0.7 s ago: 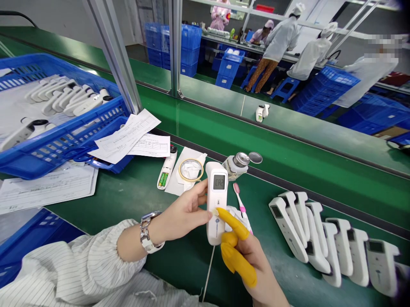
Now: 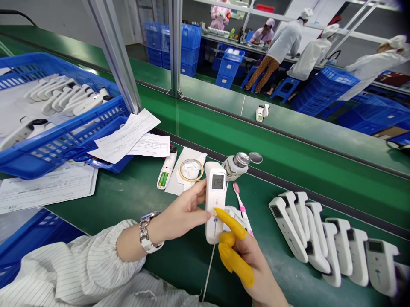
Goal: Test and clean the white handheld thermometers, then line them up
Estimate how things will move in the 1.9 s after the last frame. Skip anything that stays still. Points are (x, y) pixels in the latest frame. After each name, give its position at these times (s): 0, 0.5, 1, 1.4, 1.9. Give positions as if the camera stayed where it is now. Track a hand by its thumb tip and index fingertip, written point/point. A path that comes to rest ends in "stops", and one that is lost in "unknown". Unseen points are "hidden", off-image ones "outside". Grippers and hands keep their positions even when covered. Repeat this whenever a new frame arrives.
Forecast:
right hand: (223, 244)/(215, 215) (223, 245)/(215, 218) (222, 247)/(214, 217) (218, 247)/(217, 252) (224, 236)/(228, 248)

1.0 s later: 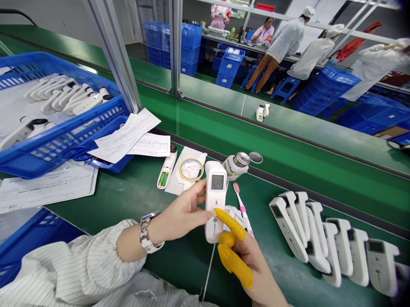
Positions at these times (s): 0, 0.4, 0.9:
right hand: (222, 247)/(214, 217) (218, 247)/(217, 252) (224, 236)/(228, 248)

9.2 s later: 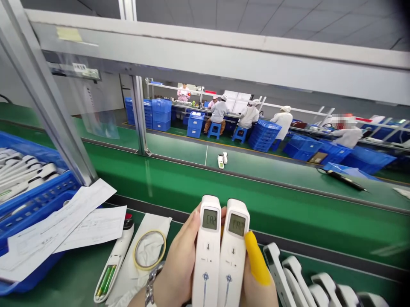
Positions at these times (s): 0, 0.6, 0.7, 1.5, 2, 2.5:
white handheld thermometer: hidden (210, 274) (211, 276) (217, 269) (221, 287) (222, 290)
white handheld thermometer: (233, 256) (237, 282) (238, 286) (246, 283) (241, 291) (239, 284)
right hand: (234, 239)/(227, 233) (251, 264)/(245, 247) (251, 262)/(244, 244) (250, 254)/(249, 227) (245, 259)/(234, 229) (242, 260)/(237, 239)

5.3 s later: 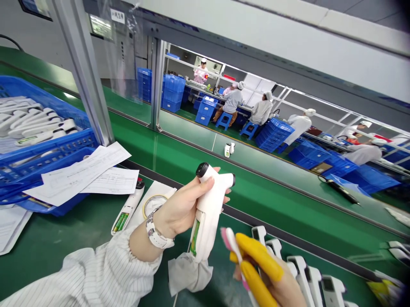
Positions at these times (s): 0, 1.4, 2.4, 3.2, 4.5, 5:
white handheld thermometer: (205, 213) (170, 190) (177, 192) (199, 211) (200, 218) (201, 219)
white handheld thermometer: (217, 213) (181, 189) (188, 191) (210, 207) (214, 217) (213, 218)
pink and white toothbrush: (241, 266) (209, 301) stops
white cleaning cloth: (189, 274) (215, 219) (208, 219) (217, 253) (211, 280) (211, 274)
left hand: (214, 177)/(220, 169) (167, 147)/(183, 144) (177, 151)/(190, 148) (211, 172)/(216, 168) (213, 176)/(223, 175) (214, 178)/(222, 175)
right hand: (245, 264)/(238, 239) (214, 200)/(213, 196) (209, 207)/(205, 197) (221, 246)/(215, 234) (208, 269)/(208, 251) (213, 272)/(208, 255)

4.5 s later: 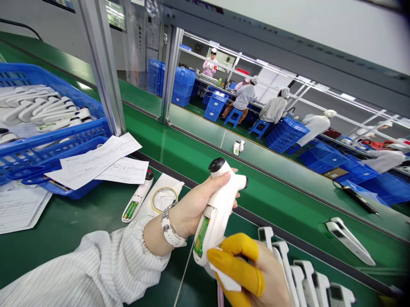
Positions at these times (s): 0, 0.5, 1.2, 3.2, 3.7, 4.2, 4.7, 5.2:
white handheld thermometer: (212, 213) (213, 214) (215, 219) (209, 214) (215, 212) (215, 216) (216, 214) (217, 223)
white handheld thermometer: (226, 213) (225, 214) (229, 218) (222, 216) (227, 210) (228, 217) (231, 205) (234, 211)
white cleaning cloth: (221, 275) (221, 269) (225, 275) hidden (214, 262) (246, 221) (216, 244) (218, 248)
left hand: (228, 172)/(237, 171) (229, 173)/(237, 171) (229, 175)/(238, 175) (219, 166)/(235, 169) (225, 171)/(233, 171) (226, 173)/(238, 174) (230, 176)/(236, 174) (235, 184)/(242, 185)

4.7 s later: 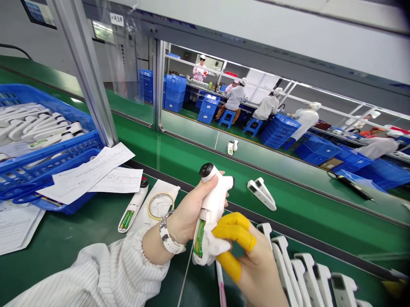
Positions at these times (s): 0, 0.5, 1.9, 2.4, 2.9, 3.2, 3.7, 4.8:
white handheld thermometer: (208, 215) (210, 224) (189, 198) (173, 278) (147, 214) stops
white handheld thermometer: (221, 205) (225, 210) (200, 196) (186, 275) (155, 216) stops
white cleaning cloth: (215, 246) (217, 250) (167, 275) stops
pair of white thermometers: (261, 194) (261, 194) (231, 182) (244, 227) (245, 235) stops
left hand: (217, 176)/(224, 174) (223, 183)/(232, 184) (195, 163)/(210, 158) (197, 250)/(203, 239) (151, 187)/(160, 191) (151, 188)/(160, 194) stops
right hand: (213, 243)/(211, 237) (219, 243)/(218, 240) (230, 187)/(233, 185) (246, 240)/(248, 241) (174, 220)/(172, 220) (173, 220)/(175, 221) (175, 221)/(175, 227) (171, 219)/(170, 222)

